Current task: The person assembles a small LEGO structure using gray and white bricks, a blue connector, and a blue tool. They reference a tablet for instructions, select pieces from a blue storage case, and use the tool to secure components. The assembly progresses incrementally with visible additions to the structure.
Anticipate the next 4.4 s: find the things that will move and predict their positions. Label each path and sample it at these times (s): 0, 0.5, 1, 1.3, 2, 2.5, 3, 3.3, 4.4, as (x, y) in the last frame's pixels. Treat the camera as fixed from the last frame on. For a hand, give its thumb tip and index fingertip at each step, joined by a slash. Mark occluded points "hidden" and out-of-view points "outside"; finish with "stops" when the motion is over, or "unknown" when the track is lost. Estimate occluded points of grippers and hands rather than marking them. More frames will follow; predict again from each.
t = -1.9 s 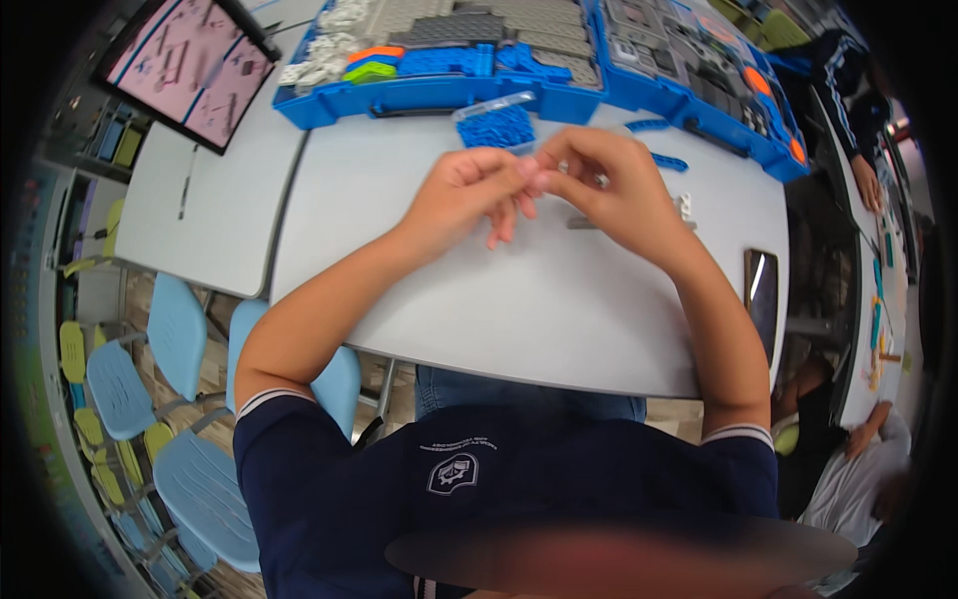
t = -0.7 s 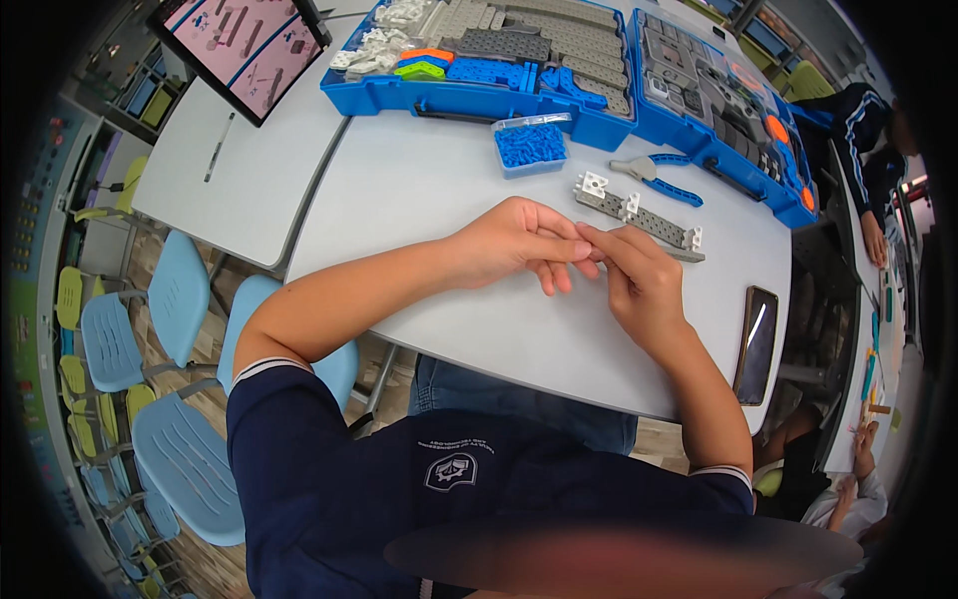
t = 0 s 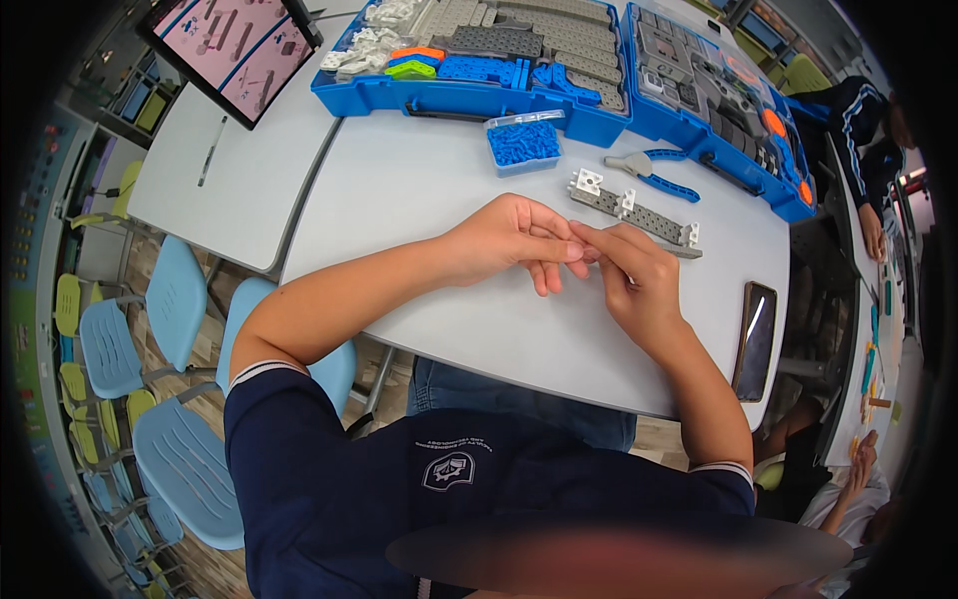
left hand: (577, 249)/(579, 260) (577, 248)/(577, 259) (579, 245)/(584, 251) (565, 217)/(566, 210) (522, 170)/(520, 162) (524, 172)/(523, 160) (517, 168)/(521, 157) (515, 166)/(514, 161) (514, 162)/(515, 149)
right hand: (606, 256)/(573, 221) (604, 254)/(573, 219) (599, 249)/(580, 222) (599, 245)/(591, 237) (599, 246)/(598, 235) (592, 250)/(588, 242) (587, 253)/(585, 246) (584, 254)/(583, 246) (573, 256)/(568, 244)

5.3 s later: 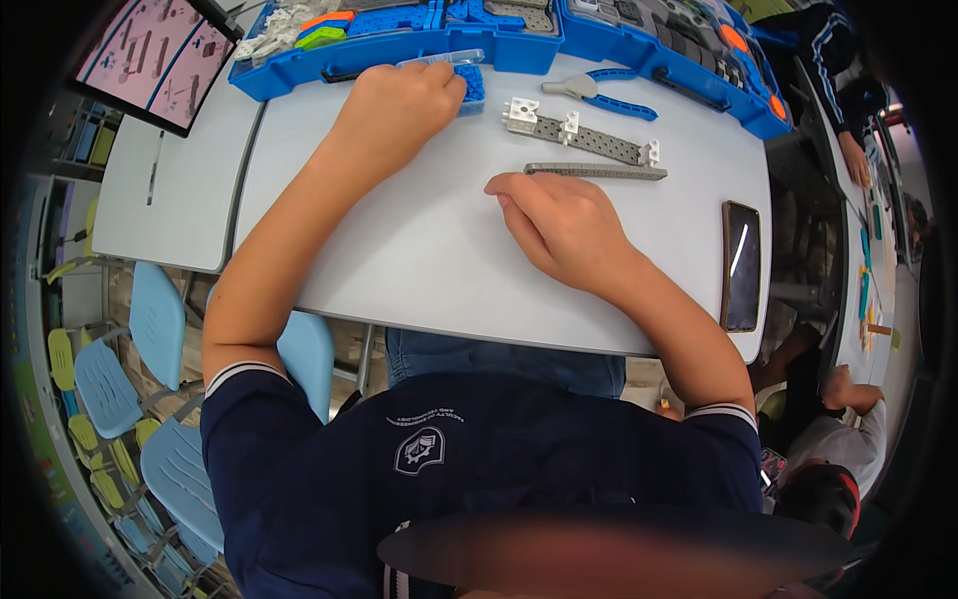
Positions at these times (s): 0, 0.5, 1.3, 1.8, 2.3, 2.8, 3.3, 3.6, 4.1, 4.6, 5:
gray pliers with blue handles: (596, 90) (596, 90) (596, 90) (596, 90) (596, 90) (608, 82) (632, 80) (587, 156) (576, 168) (618, 148) (618, 137)
small blue connector pin: hidden hidden hidden hidden hidden (472, 148) (457, 150) (497, 151) (505, 157) (462, 160) (462, 160)
left hand: (424, 104)/(446, 85) (426, 100)/(446, 83) (454, 128)/(469, 122) (500, 203)/(500, 188) (482, 155)/(496, 147) (478, 137)/(478, 121) (445, 148)/(449, 139) (483, 154)/(483, 146) (492, 157)/(491, 149) (463, 125)/(498, 112) (421, 188)/(428, 147)
right hand: (508, 204)/(500, 193) (519, 194)/(511, 182) (511, 122)/(498, 112) (490, 122)/(484, 101) (581, 76)/(585, 65) (623, 101)/(634, 91) (637, 124)/(652, 110) (593, 187)/(595, 122) (584, 195)/(581, 141) (616, 178)/(623, 130) (616, 161)/(623, 113)

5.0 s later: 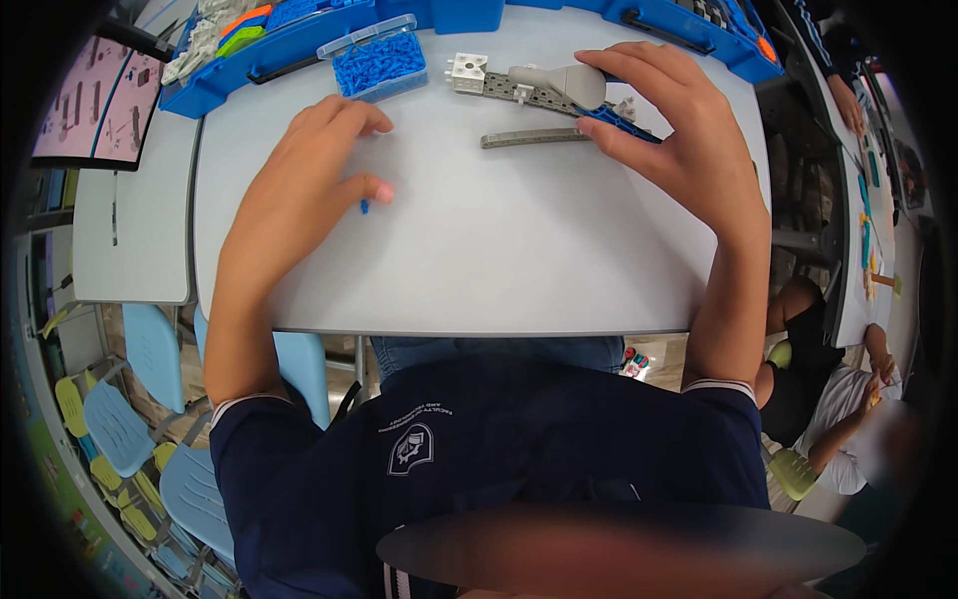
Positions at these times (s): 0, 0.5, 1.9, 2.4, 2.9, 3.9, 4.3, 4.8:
gray pliers with blue handles: (591, 94) (648, 96) (628, 46) (732, 84) (688, 82) (572, 159) (557, 166) (550, 165)
small blue connector pin: (364, 205) (364, 205) (364, 205) (364, 205) (364, 205) (491, 96) (501, 108) (499, 107)
left hand: (374, 178)/(375, 132) (338, 220)/(327, 176) (341, 138)/(339, 117) (307, 210)/(323, 163) (275, 193)/(277, 167) (477, 102)/(484, 85) (468, 110)/(481, 74) (454, 95)/(461, 39)
right hand: (593, 120)/(595, 65) (584, 114)/(592, 62) (519, 60)/(549, 36) (599, 65)/(617, 35) (625, 71)/(638, 43) (562, 197)/(541, 182) (563, 210)/(539, 194) (538, 197)/(531, 205)

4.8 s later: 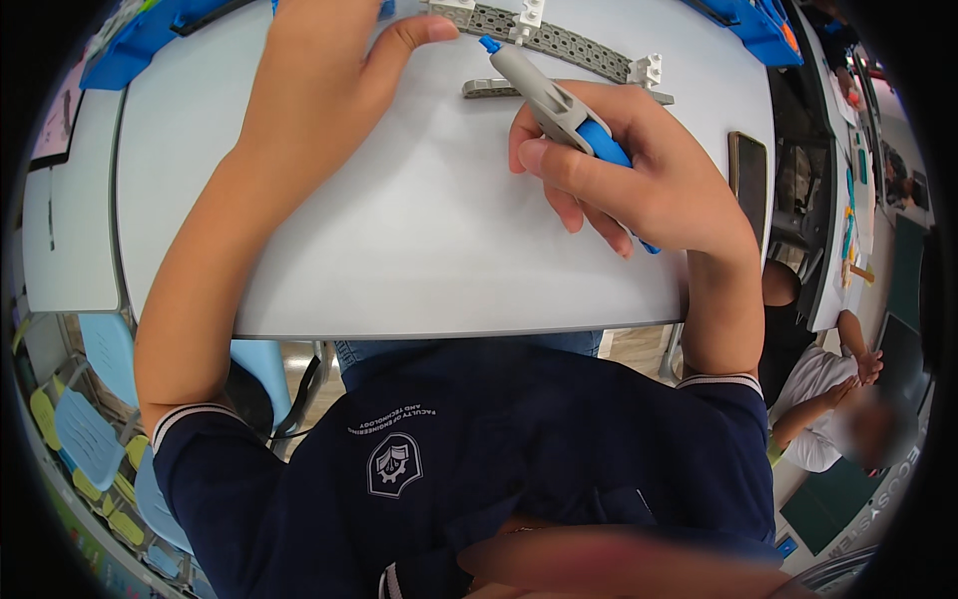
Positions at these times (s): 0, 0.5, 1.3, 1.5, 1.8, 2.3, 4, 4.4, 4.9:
gray pliers with blue handles: (578, 127) (560, 120) (572, 126) (572, 127) (572, 127) (568, 124) (541, 167) (536, 156) (534, 158)
gray perforated beam with white connectors: (551, 37) (556, 23) (539, 21) (534, 21) stops
small blue connector pin: (489, 45) (473, 47) (487, 40) (485, 42) (486, 44) (489, 42) (450, 41) stops
left hand: (431, 29)/outside (442, 44)/outside (437, 61)/outside (438, 62)/outside (440, 62)/outside (445, 68)/(453, 2) (372, 16)/(361, 5) (368, 12)/outside (361, 21)/outside
right hand: (537, 163)/(526, 172) (507, 150)/(516, 175) (508, 139)/(525, 183) (510, 140)/(527, 185) (513, 140)/(530, 188) (523, 130)/(525, 176) (492, 180)/(484, 229) (486, 170)/(479, 214) (486, 177)/(476, 212)

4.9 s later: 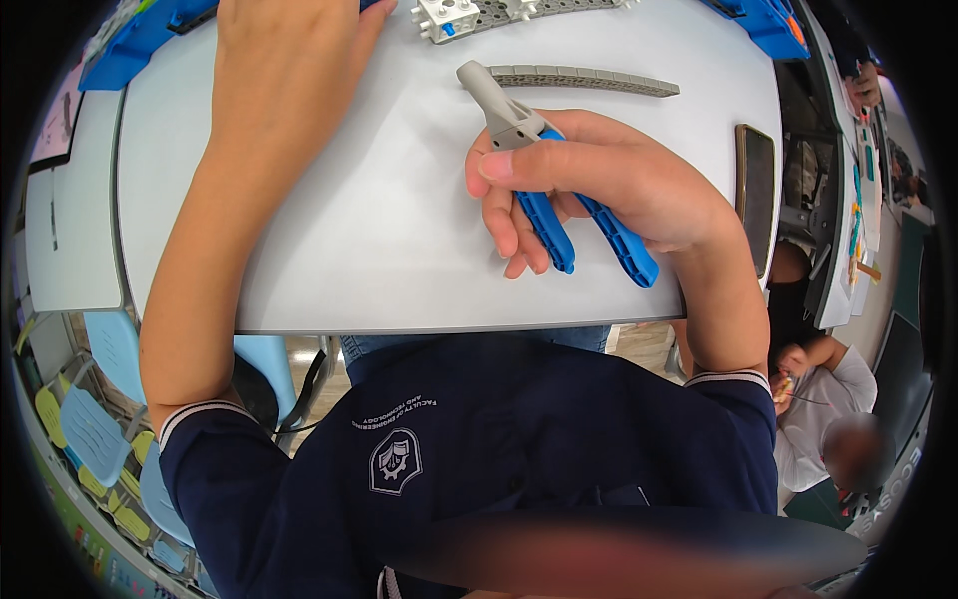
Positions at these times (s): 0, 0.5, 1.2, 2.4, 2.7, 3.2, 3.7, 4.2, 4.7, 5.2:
gray pliers with blue handles: (536, 148) (534, 149) (540, 137) (551, 138) (553, 134) (554, 133) (551, 142) (560, 131) (544, 156) (544, 161)
gray perforated beam with white connectors: (527, 7) (527, 7) (527, 7) (527, 7) (531, 4) (546, 16) (554, 19) (567, 13) (578, 8) (594, 12)
small blue connector pin: (449, 30) (449, 30) (449, 30) (449, 30) (448, 29) (470, 34) (469, 50) hidden hidden hidden
small blue connector pin: hidden hidden hidden (477, 53) (486, 43) (488, 43) (486, 51) (502, 42) (511, 27) (518, 16)
left hand: (360, 14)/outside (344, 8)/outside (357, 5)/outside (427, 53)/outside (425, 43)/outside (442, 53)/outside (433, 66)/(438, 6) (489, 59)/(479, 2) (520, 34)/outside (531, 36)/outside
right hand: (486, 168)/(478, 204) (481, 172)/(488, 213) (490, 158)/(483, 196) (490, 116)/(515, 188) (491, 101)/(517, 165) (494, 97)/(522, 156) (500, 110)/(527, 162) (514, 87)/(533, 140) (512, 111)/(504, 160) (504, 133)/(507, 181)

